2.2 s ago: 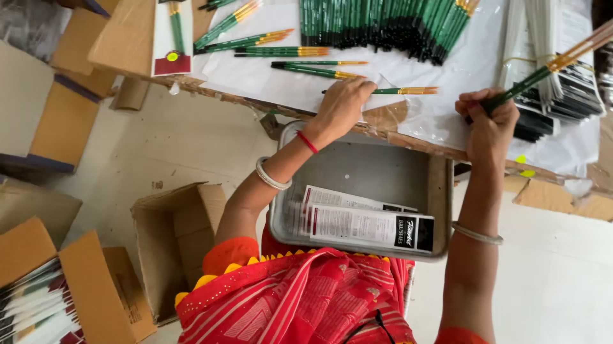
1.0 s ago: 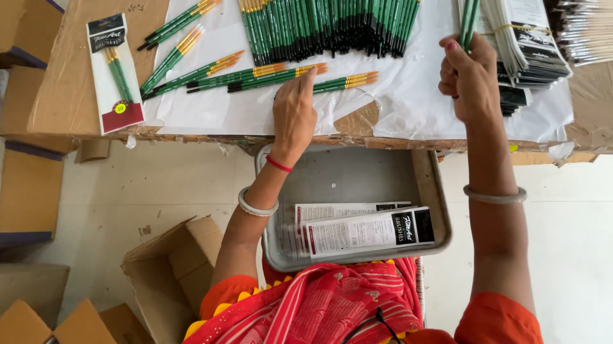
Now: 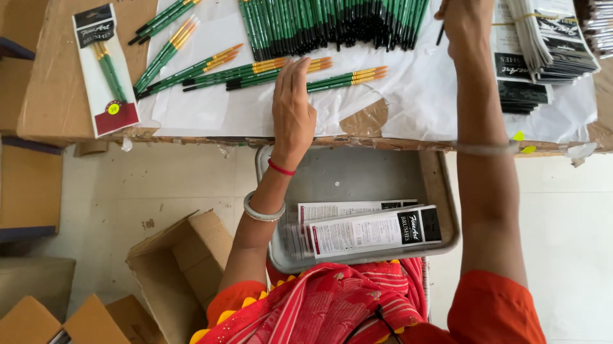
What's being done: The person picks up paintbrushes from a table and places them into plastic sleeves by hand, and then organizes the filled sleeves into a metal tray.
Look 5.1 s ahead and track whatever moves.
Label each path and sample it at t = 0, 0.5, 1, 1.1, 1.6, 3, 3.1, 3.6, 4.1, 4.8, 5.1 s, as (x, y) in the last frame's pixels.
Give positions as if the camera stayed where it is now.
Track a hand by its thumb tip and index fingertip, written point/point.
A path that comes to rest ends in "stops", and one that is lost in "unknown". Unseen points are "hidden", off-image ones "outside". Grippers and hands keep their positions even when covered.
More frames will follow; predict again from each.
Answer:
set of green paintbrushes: (443, 29) (404, 55) (401, 51) (402, 46) (399, 47) (394, 88) stops
grey metal tray: (358, 204) (358, 204) (358, 204) (358, 204) (358, 204) (357, 199) (353, 199) (372, 215) (372, 215) (363, 189) (362, 188)
left hand: (297, 98)/(306, 59) (288, 88)/(301, 58) (395, 33)/(409, 14) (422, 38)/(428, 17) (427, 38)/(430, 23) (398, 104)/(397, 79) (394, 105)/(390, 80) (275, 214)/(269, 220) (282, 195)/(199, 151) (275, 184)/(236, 156) (279, 191)/(273, 168)
right hand: outside (378, 110)/(373, 104) (374, 105)/(372, 95) (375, 106)/(372, 95) (375, 110)/(370, 97) (446, 204)/(464, 190) (441, 203)/(459, 189) (586, 294)/(575, 286) (470, 191)/(570, 177) (445, 190)/(465, 170) (450, 185)/(443, 178)

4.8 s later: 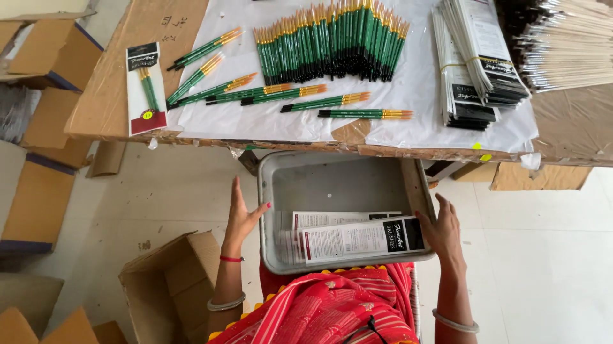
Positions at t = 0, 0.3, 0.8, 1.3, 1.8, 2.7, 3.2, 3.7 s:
grey metal tray: (347, 209) (349, 213) (359, 217) (318, 227) (323, 223) (365, 225) (345, 224) (343, 237)
left hand: (269, 202)/(237, 177) (272, 210)/(269, 191) (267, 183)/(266, 174) (255, 181)/(254, 176) (252, 165)/(254, 163) (259, 157)/(269, 156) (256, 186)/(265, 182) (258, 218)/(261, 209)
right hand: (420, 211)/(436, 193) (428, 211)/(424, 207) (432, 232)/(431, 223) (436, 239)/(442, 221) (595, 271)/(592, 280) (440, 254)/(443, 239) (435, 238)/(436, 217) (428, 233)/(426, 219)

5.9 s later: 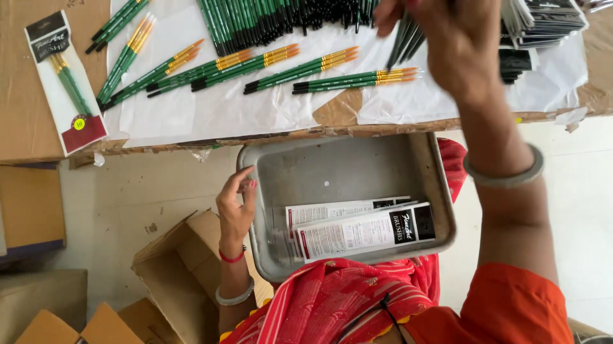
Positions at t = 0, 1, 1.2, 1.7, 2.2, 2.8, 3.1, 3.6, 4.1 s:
set of green paintbrushes: (402, 38) (349, 49) (345, 50) (344, 54) (340, 49) (349, 49) (348, 51) (335, 54) (232, 101)
set of green paintbrushes: (414, 40) (389, 39) (386, 38) (384, 46) (384, 39) (393, 36) (390, 39) (394, 42) (407, 37)
left hand: (251, 182)/(251, 168) (362, 45)/(367, 34) (356, 45)/(366, 30) (360, 48)/(360, 26) (352, 48)/(351, 27) (364, 42)/(354, 34) (368, 42)/(371, 27) (343, 62)/(349, 44) (209, 105)/(222, 95)
right hand: (411, 27)/(399, 13) (344, 113)/(333, 100) (342, 112)/(332, 99) (341, 112)/(329, 98) (339, 111)/(328, 95) (345, 112)/(333, 95) (344, 111)/(334, 98) (345, 108)/(338, 91) (350, 102)/(342, 97)

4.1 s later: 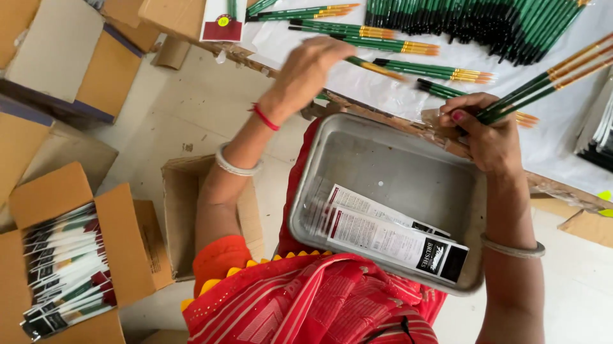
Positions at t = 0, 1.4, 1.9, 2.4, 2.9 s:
set of green paintbrushes: (359, 62) (307, 65) (306, 60) (304, 46) (304, 46)
set of green paintbrushes: (546, 81) (510, 109) (517, 100) (497, 77) (487, 73)
left hand: (334, 57)/(351, 54) (295, 62)/(307, 56) (303, 62)/(306, 53) (509, 89)/(523, 61) (513, 69)/(525, 57)
right hand: (453, 115)/(449, 107) (450, 141)/(447, 133) (452, 137)/(447, 125) (443, 131)/(439, 118) (439, 128)/(437, 108)

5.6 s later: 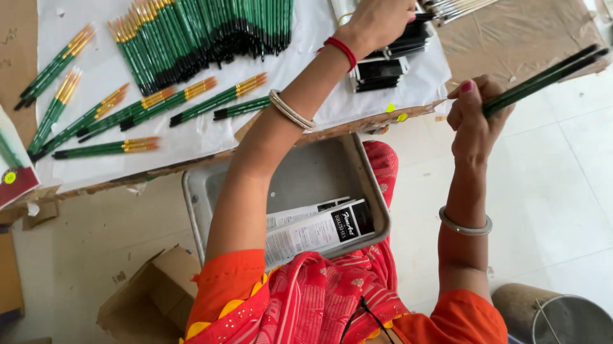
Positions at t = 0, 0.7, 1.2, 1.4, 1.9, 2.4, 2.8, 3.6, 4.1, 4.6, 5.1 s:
set of green paintbrushes: (536, 82) (375, 53) (431, 96) (495, 29) (344, 174) (336, 159) (433, 135) (277, 166) hidden hidden hidden
bunch of printed plastic sleeves: (402, 33) outside (388, 66) (401, 127) (273, 187) (279, 185) (283, 168) (272, 170) (240, 186) (211, 155) (257, 215)
printed plastic brush sleeve: hidden hidden hidden hidden hidden hidden hidden hidden (216, 302) (210, 333) (210, 333)
left hand: (416, 16)/(407, 14) (403, 4)/(409, 1) unknown
right hand: (467, 83)/(459, 100) (392, 47)/(386, 42) (399, 89)/(392, 67) (448, 74)/(412, 64) (313, 197)/(310, 194) (291, 162)/(309, 168) (372, 148)/(351, 166) (309, 188)/(311, 142) (294, 201)/(288, 189) (306, 188)/(300, 170) (262, 195)/(258, 189)

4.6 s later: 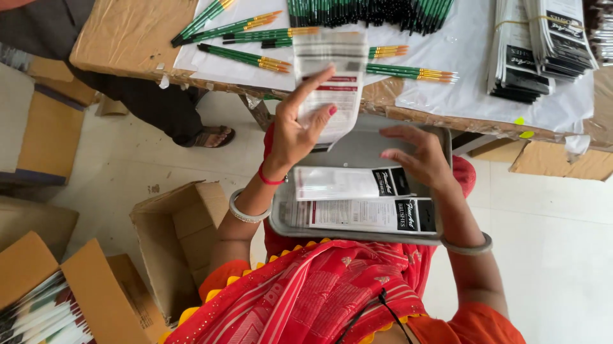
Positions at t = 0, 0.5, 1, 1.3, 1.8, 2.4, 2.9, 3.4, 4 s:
set of green paintbrushes: (404, 72) (404, 72) (394, 68) (381, 71) (511, 46) (421, 95) (387, 109) hidden hidden
bunch of printed plastic sleeves: (329, 86) (342, 156) (332, 168) (328, 172) (347, 142) (373, 112) (377, 92) (366, 86) (364, 114)
printed plastic brush sleeve: hidden hidden hidden hidden hidden hidden hidden (373, 136) (368, 174)
left hand: (334, 105)/(330, 75) (342, 174)/(343, 157) (319, 166)/(318, 162) (317, 169)/(318, 162) (348, 148)/(348, 128) (371, 129)/(365, 121) (375, 126)/(369, 117) (350, 117)/(334, 59) (365, 163)/(377, 133)
right hand: (381, 159)/(380, 142) (360, 137)/(351, 134) (398, 81)/(398, 77) (404, 75)/(397, 67) (468, 69)/(469, 65) (464, 25)/(467, 7) (380, 141)/(401, 111) (367, 162)/(366, 148) (366, 166)/(369, 156)

